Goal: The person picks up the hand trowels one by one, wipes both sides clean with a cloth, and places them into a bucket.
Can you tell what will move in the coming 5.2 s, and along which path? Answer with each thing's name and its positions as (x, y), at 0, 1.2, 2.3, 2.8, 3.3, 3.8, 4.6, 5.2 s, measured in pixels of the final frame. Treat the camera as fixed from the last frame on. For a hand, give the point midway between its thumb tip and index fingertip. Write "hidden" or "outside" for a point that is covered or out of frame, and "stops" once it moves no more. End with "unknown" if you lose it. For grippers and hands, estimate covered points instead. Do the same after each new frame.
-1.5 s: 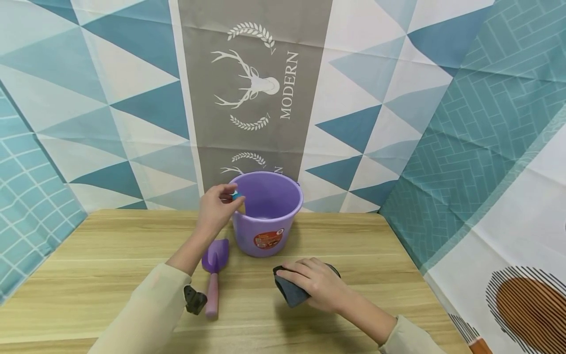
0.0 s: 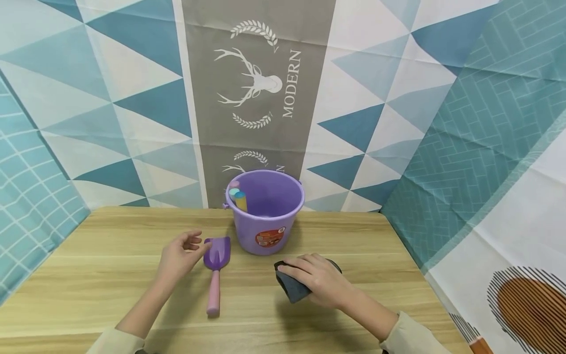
purple trowel with pink handle: (217, 270) (217, 271) (214, 267) (212, 266) (209, 270) (213, 275) (231, 278) (247, 282)
left hand: (198, 241) (210, 280) (203, 280) (200, 278) (197, 280) (198, 290) (213, 293) (230, 294)

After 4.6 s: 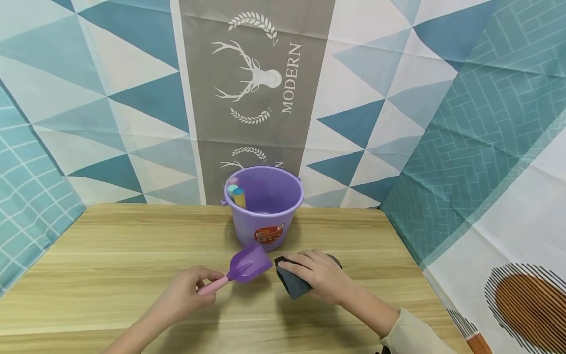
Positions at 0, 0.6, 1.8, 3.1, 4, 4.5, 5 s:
purple trowel with pink handle: (230, 276) (246, 280) (257, 280) (259, 275) (254, 277) (261, 269) (259, 268)
dark gray cloth: (300, 277) (295, 275) (296, 269) (299, 270) (315, 265) (300, 270) (309, 268)
left hand: (212, 291) (229, 292) (240, 291) (240, 288) (235, 290) (243, 279) (242, 280)
right hand: (283, 276) (272, 274) (262, 290) (269, 273) (288, 272) (269, 274) (279, 270)

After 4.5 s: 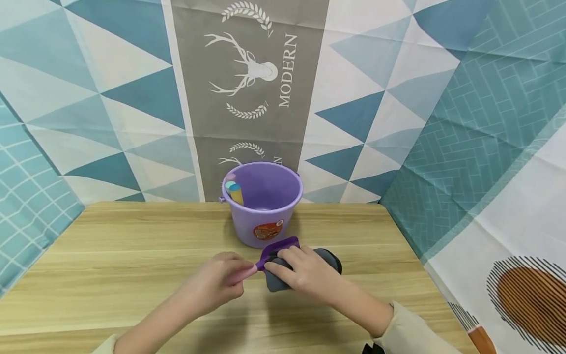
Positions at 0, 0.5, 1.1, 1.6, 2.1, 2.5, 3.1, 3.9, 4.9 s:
purple trowel with pink handle: (259, 266) (257, 266) (249, 265) (259, 269) (256, 268) (253, 268) (259, 268) (251, 270) (263, 254)
dark gray cloth: (298, 267) (308, 265) (311, 256) (298, 258) (306, 255) (315, 250) (298, 262) (315, 250) (307, 243)
right hand: (267, 272) (277, 267) (281, 260) (264, 257) (276, 255) (287, 253) (264, 265) (288, 253) (299, 226)

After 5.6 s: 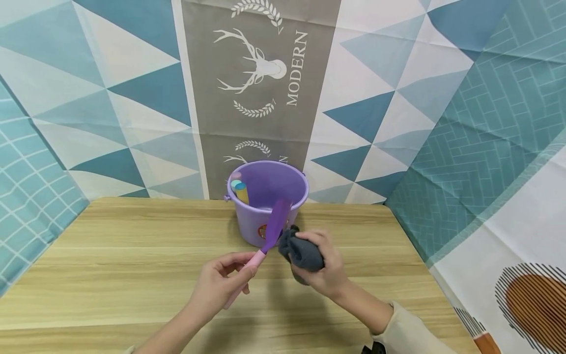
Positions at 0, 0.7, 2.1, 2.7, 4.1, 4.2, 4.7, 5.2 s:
purple trowel with pink handle: (264, 250) (277, 254) (274, 250) (270, 254) (272, 267) (273, 268) (268, 259) (268, 269)
dark gray cloth: (302, 254) (308, 243) (303, 254) (316, 240) (315, 244) (312, 246) (300, 260) (307, 255)
left hand: (251, 265) (261, 272) (258, 271) (253, 274) (252, 285) (253, 285) (248, 277) (248, 286)
right hand: (292, 247) (297, 237) (293, 243) (310, 227) (312, 224) (309, 227) (289, 241) (298, 238)

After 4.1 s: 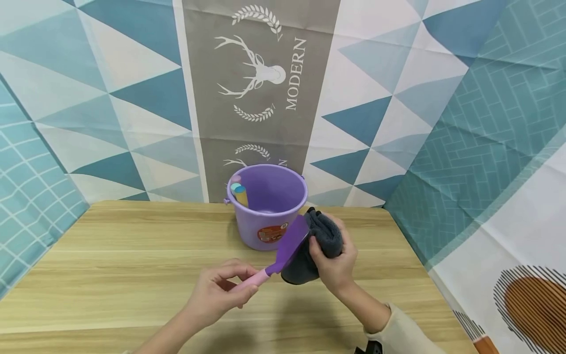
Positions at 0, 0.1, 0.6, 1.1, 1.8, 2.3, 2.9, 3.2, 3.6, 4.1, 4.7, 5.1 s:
purple trowel with pink handle: (272, 268) (273, 269) (267, 260) (268, 271) (257, 245) (258, 235) (255, 226) (253, 221) (248, 215) (248, 210) (250, 205) (252, 203)
dark gray cloth: (314, 246) (311, 248) (299, 261) (306, 256) (295, 265) (302, 265) (303, 268) (305, 273) (304, 278) stops
left hand: (252, 287) (253, 287) (247, 279) (248, 287) (239, 264) (235, 253) (232, 245) (230, 240) (227, 232) (227, 226) (223, 216) (225, 212)
right hand: (311, 226) (308, 228) (288, 243) (297, 240) (281, 264) (289, 264) (289, 268) (286, 274) (285, 281) stops

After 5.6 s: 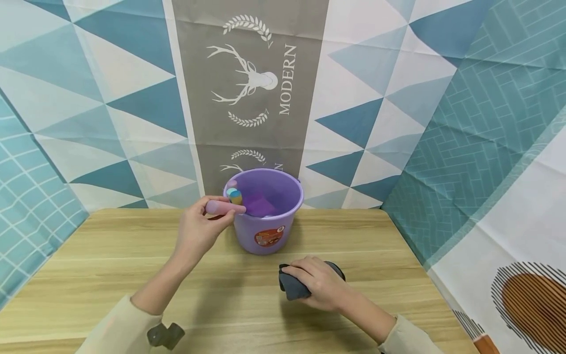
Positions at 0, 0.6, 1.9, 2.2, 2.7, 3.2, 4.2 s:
left hand: (224, 209) (230, 202) (242, 201) (245, 200) (245, 196) (246, 201) (247, 204)
right hand: (282, 285) (278, 288) (274, 294) stops

